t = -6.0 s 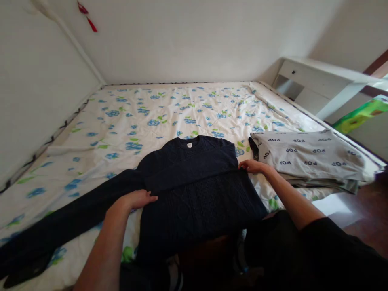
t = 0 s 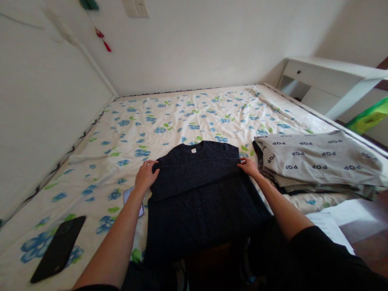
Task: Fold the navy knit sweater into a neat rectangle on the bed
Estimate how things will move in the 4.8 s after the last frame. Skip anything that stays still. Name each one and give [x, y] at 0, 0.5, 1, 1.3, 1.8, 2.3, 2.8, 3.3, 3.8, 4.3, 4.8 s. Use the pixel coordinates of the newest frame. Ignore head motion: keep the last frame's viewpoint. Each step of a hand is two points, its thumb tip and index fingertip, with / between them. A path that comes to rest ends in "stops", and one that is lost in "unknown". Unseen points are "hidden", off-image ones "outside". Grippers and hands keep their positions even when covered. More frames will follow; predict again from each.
navy knit sweater: [200, 194] [199, 194] [199, 192] [200, 187] [201, 190] [204, 187] [204, 202] [206, 199] stops
left hand: [158, 169]/[157, 162] [158, 176]/[157, 174] [158, 159]/[155, 152] [165, 147]/[164, 146] [171, 151]/[169, 151] unknown
right hand: [238, 165]/[239, 161] [231, 161]/[234, 159] [231, 143]/[230, 134] [227, 139]/[229, 138] [226, 143]/[229, 140] [252, 158]/[251, 160] [243, 175]/[248, 171] [242, 171]/[244, 170] [241, 178]/[243, 177] [243, 193]/[247, 189] [246, 206]/[252, 199]

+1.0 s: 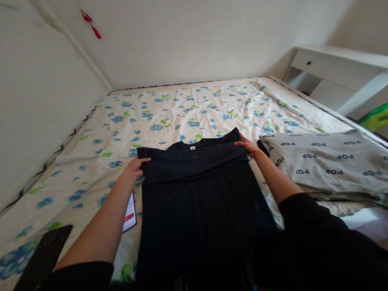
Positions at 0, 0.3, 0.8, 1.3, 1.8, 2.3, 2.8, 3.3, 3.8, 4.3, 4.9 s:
navy knit sweater: [199, 198] [200, 191] [201, 194] [204, 193] [204, 211] [207, 208] [206, 203] [206, 203] [207, 206] [208, 206] [210, 206]
left hand: [153, 160]/[150, 153] [161, 148]/[160, 145] [168, 152]/[165, 151] unknown
right hand: [234, 144]/[233, 133] [230, 139]/[232, 137] [228, 142]/[232, 139] [258, 161]/[257, 164] [248, 180]/[253, 175] [247, 176]/[248, 175] [246, 183]/[247, 181] [247, 201]/[252, 195] [251, 216]/[258, 207] [254, 209]/[258, 200] [256, 186]/[259, 181]

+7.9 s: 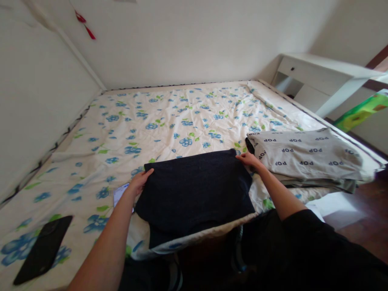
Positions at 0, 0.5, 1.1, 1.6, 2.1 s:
right hand: [235, 158]/[240, 162] [236, 178]/[239, 175] [237, 183]/[242, 181] [237, 183]/[242, 182] [234, 168]/[237, 167]

